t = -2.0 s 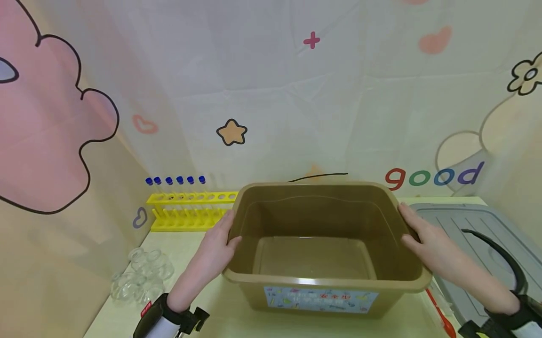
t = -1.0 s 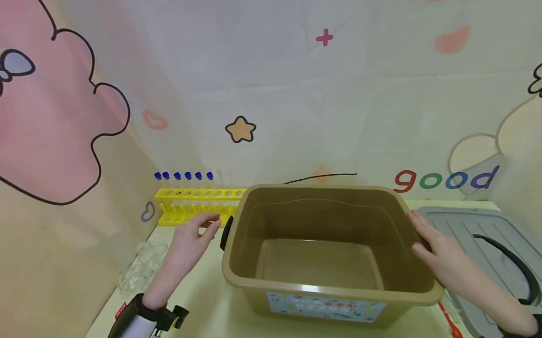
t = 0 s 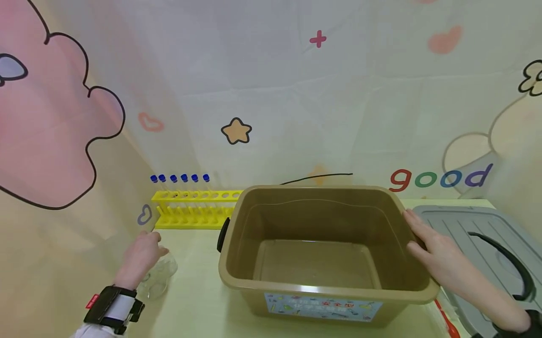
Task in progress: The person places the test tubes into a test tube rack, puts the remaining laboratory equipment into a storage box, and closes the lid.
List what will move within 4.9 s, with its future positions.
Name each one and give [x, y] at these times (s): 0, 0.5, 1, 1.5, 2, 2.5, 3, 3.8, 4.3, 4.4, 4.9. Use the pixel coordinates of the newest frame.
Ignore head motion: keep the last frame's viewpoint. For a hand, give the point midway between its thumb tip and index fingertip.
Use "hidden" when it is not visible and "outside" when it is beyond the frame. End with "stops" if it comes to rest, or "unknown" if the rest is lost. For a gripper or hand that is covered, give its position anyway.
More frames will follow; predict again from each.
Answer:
small clear glass bottle: [167, 264] [169, 264] [171, 237] [186, 209] [222, 198] [263, 204] [284, 223] [280, 240] stops
left hand: [176, 242] [179, 243] [183, 220] [197, 194] [232, 183] [272, 192] [293, 207] [287, 226] stops

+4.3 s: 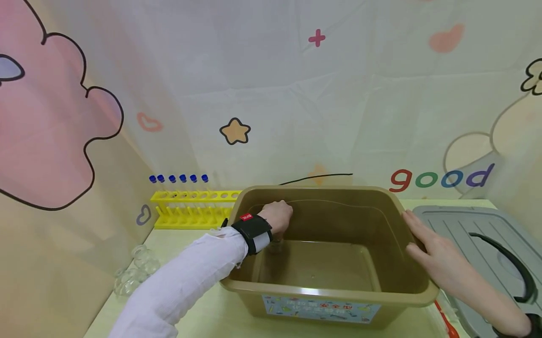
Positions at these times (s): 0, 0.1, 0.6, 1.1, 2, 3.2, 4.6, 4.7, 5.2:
small clear glass bottle: [144, 257] [144, 257] [144, 257] [144, 257] [144, 257] [144, 257] [150, 261] [150, 259] [150, 238]
left hand: [284, 226] [285, 225] [286, 224] [289, 215] [257, 178] [171, 223] [160, 243] [160, 240] [162, 224]

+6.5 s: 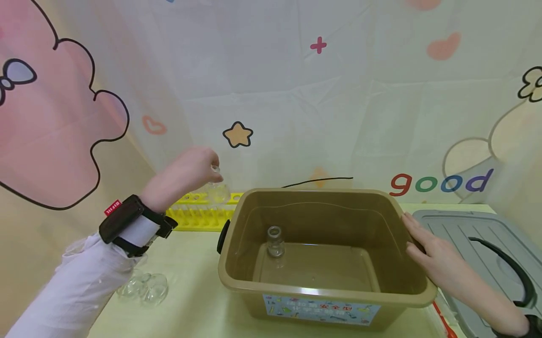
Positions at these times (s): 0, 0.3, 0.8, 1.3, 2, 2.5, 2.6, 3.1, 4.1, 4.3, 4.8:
small clear glass bottle: [218, 188] [248, 190] [290, 207] [303, 227] [304, 241] stops
left hand: [229, 177] [257, 178] [296, 195] [310, 212] [310, 226] [307, 231] [307, 231] [308, 231] [293, 203] [278, 198] [221, 205]

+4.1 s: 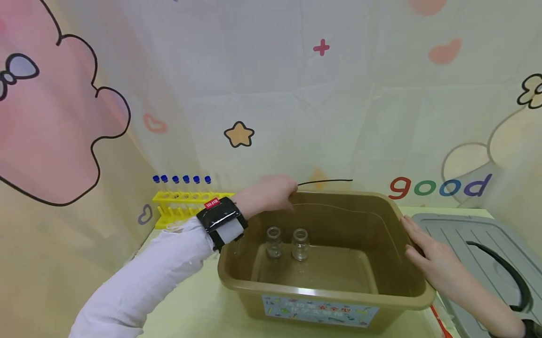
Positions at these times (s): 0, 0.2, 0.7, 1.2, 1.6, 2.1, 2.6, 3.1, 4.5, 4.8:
larger clear glass beaker: [153, 283] [153, 283] [153, 283] [153, 283] [153, 283] [154, 286] [157, 283] [158, 283] hidden [226, 201]
left hand: [294, 203] [278, 199] [222, 205] [186, 244] [171, 269] [165, 268] [166, 263] [168, 267] unknown

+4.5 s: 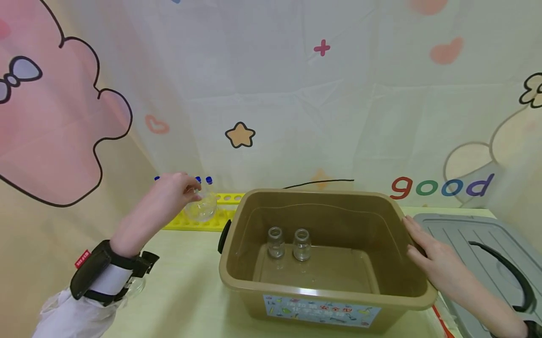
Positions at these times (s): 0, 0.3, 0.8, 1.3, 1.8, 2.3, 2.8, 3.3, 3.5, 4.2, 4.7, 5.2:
larger clear glass beaker: hidden [227, 202] [267, 223] [279, 237] [278, 253] [276, 263] [274, 267] stops

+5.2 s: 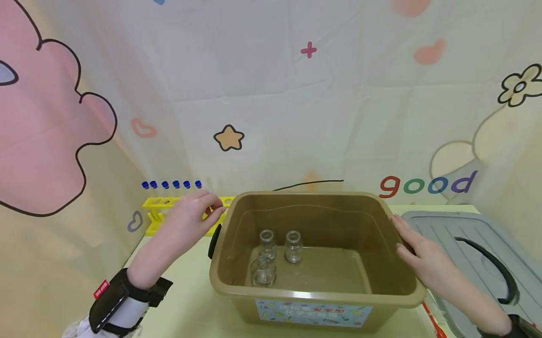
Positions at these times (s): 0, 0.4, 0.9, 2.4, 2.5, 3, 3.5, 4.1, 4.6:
smaller clear glass beaker: [117, 289] [117, 289] [117, 289] [117, 289] [117, 289] [120, 289] [125, 285] [139, 258] [168, 228]
left hand: [231, 210] [191, 231] [153, 267] [145, 271] [143, 269] [134, 273] [137, 268] [154, 242] [179, 216]

